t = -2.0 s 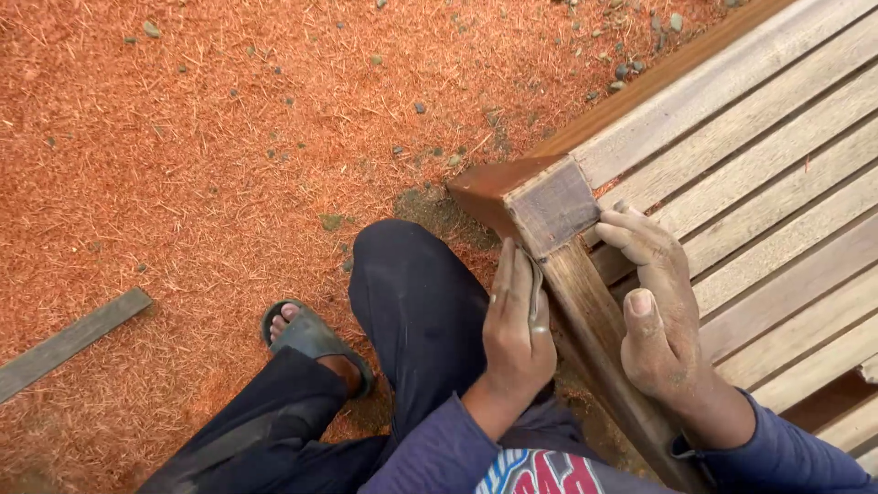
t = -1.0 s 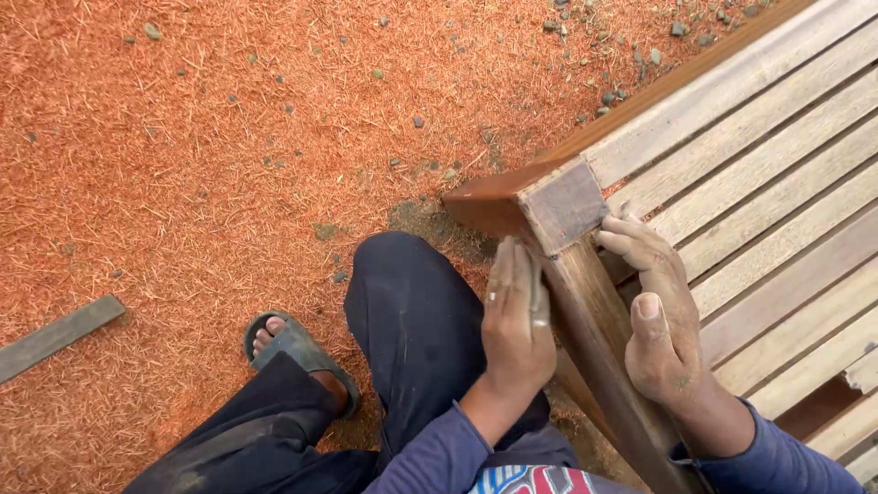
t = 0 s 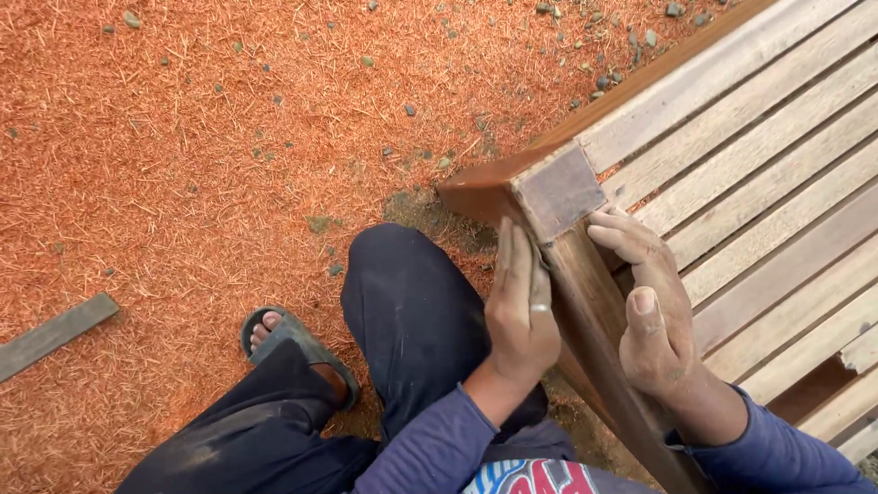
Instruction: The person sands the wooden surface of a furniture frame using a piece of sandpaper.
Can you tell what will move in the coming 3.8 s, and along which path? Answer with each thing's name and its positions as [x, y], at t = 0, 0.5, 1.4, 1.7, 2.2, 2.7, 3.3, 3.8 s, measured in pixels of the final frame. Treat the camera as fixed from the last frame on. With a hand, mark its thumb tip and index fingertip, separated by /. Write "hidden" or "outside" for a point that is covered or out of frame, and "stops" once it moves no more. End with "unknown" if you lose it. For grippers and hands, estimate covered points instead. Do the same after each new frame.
folded grey sandpaper: [539, 258] [467, 205] [506, 215] [537, 158] [557, 129] [439, 118] [361, 195] [362, 200]
slatted wooden furniture frame: [727, 220] [727, 220] [727, 220] [727, 220] [727, 220] [727, 220] [727, 220] [642, 262]
left hand: [532, 263]/[513, 221] [467, 211]/[451, 182] [510, 224]/[486, 182] [510, 168]/[530, 144] [545, 147]/[560, 138] [450, 128]/[459, 130] [382, 199]/[381, 194] [448, 191]/[495, 155]
right hand: [644, 286]/[601, 228] [657, 288]/[606, 228] [665, 286]/[606, 233] [676, 285]/[614, 234] [661, 260]/[630, 217] unknown

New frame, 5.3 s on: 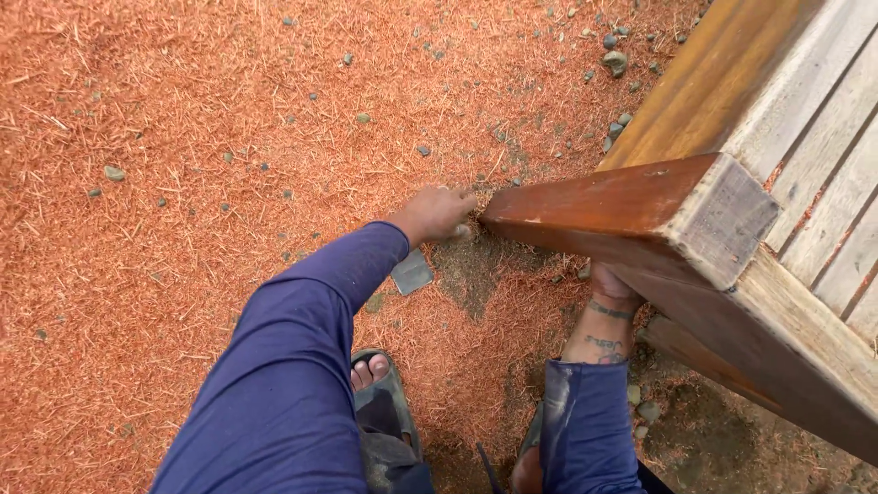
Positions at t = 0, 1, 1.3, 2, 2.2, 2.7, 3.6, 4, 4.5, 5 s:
folded grey sandpaper: [410, 272] [410, 272] [410, 272] [410, 272] [426, 269] [422, 275] [579, 212] [561, 219] [551, 219] [564, 241]
slatted wooden furniture frame: [755, 185] [788, 218] [780, 225] [747, 230] [857, 182] stops
left hand: [465, 228]/[465, 208] [505, 233]/[507, 228] [501, 228]/[501, 230] [430, 276]/[419, 253] [418, 290]/[415, 265] [404, 283]/[399, 252] [564, 223]/[569, 203] [541, 239]/[552, 215] [545, 232]/[555, 206] [565, 243]/[572, 218]
right hand: [663, 234]/[655, 214] [733, 276]/[726, 251] [719, 285]/[712, 260] [689, 265]/[669, 240] [614, 296]/[602, 307] outside/[850, 442] [783, 355]/[871, 259] [815, 359]/outside [820, 321]/outside [823, 311]/[877, 225]

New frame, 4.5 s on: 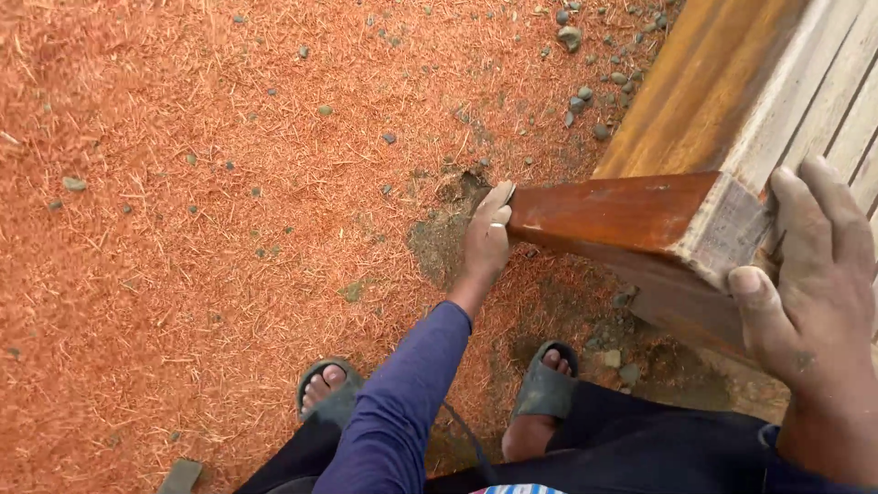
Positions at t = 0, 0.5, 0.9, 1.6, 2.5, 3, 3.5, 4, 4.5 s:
folded grey sandpaper: [508, 196] [521, 214] [559, 211] [513, 195] [544, 214] [596, 252] [572, 237] [509, 213] [571, 238]
left hand: [506, 211]/[515, 184] [522, 218]/[529, 194] [557, 222]/[565, 199] [518, 195]/[527, 187] [534, 225]/[543, 198] [583, 250]/[586, 210] [552, 254]/[567, 208] [511, 231]/[525, 203] [532, 242]/[559, 213]
right hand: [737, 263]/[789, 177] [732, 251]/[782, 169] [743, 249]/[790, 170] [746, 249]/[789, 170] [735, 248]/[782, 173] [732, 248]/[787, 169] [737, 245]/[786, 164] [735, 247]/[782, 171] [725, 249]/[777, 173]

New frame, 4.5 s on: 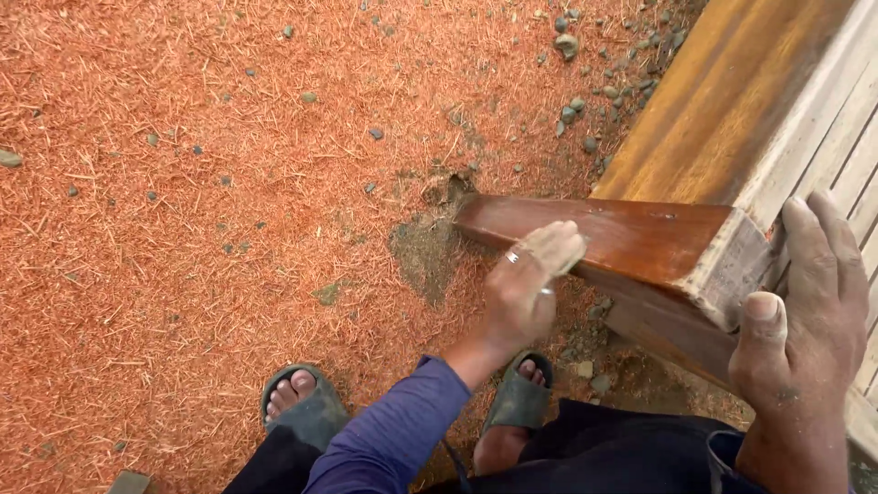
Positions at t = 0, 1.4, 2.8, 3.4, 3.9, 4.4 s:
folded grey sandpaper: [567, 254] [521, 207] [573, 251] [496, 219] [635, 247] [613, 208]
left hand: [526, 255]/[557, 227] [532, 217]/[543, 193] [545, 259]/[566, 224] [498, 226]/[515, 208] [601, 256]/[622, 214] [618, 230]/[631, 194]
right hand: [753, 287]/[798, 208] [756, 277]/[801, 201] [761, 278]/[802, 191] [751, 277]/[801, 197] [764, 278]/[804, 199] [771, 282]/[810, 197]

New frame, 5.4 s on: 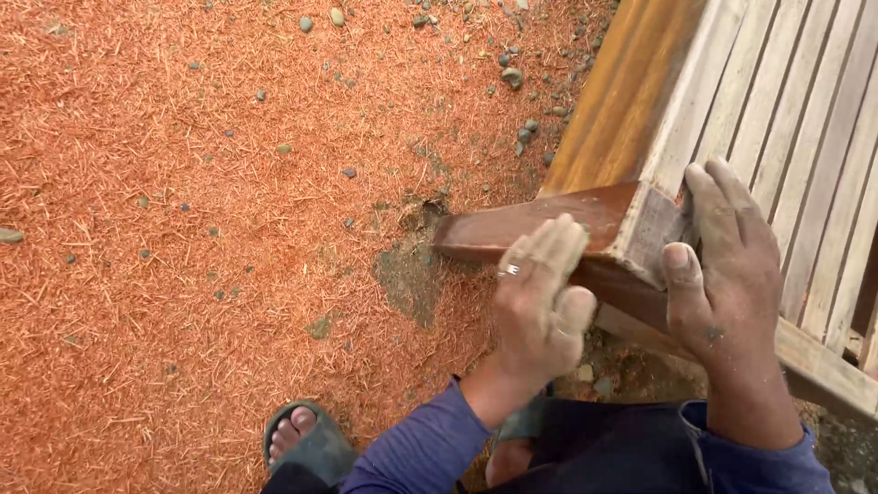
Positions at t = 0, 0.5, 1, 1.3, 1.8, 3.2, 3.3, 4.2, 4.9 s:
folded grey sandpaper: [569, 247] [550, 236] [612, 260] [599, 253] [521, 231] [524, 199] [584, 216] [615, 220] [607, 229]
left hand: [571, 271]/[566, 220] [561, 252]/[566, 222] [590, 274]/[599, 244] [579, 275]/[587, 242] [494, 249]/[504, 227] [535, 224]/[545, 191] [564, 237]/[576, 194] [605, 245]/[611, 194] [604, 267]/[604, 207]
right hand: [668, 233]/[700, 168] [676, 239]/[704, 166] [668, 240]/[697, 169] [674, 243]/[701, 173] [660, 239]/[689, 170] [661, 237]/[690, 168] [661, 237]/[690, 166] [666, 253]/[702, 178] [670, 247]/[701, 170]

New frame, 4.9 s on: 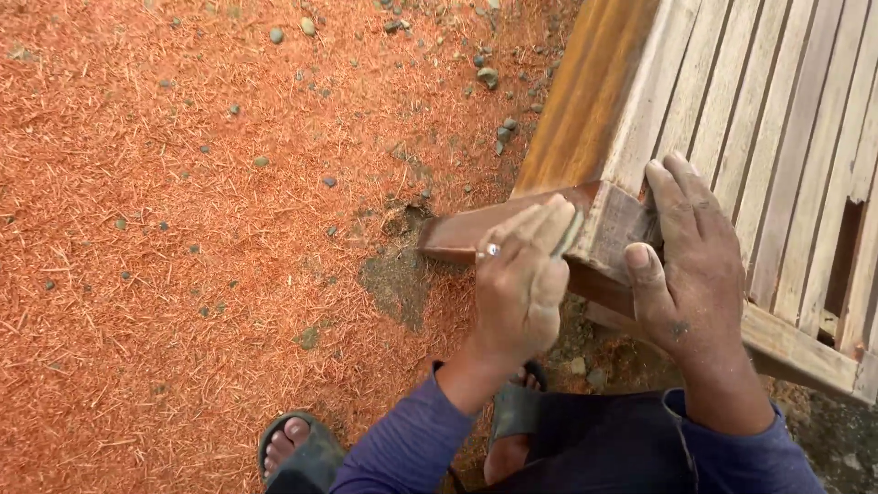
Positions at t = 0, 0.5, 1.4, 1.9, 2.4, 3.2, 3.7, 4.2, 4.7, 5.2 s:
folded grey sandpaper: [568, 232] [508, 222] [520, 234] [578, 231] [602, 211] [576, 210] [555, 207] [557, 237] [511, 223] [538, 238]
left hand: [565, 269]/[565, 211] [505, 238]/[502, 206] [515, 245]/[518, 217] [580, 252]/[567, 201] [594, 234]/[587, 189] [566, 222]/[569, 185] [547, 214]/[557, 185] [574, 271]/[554, 199] [562, 256]/[528, 197] [568, 272]/[543, 205]

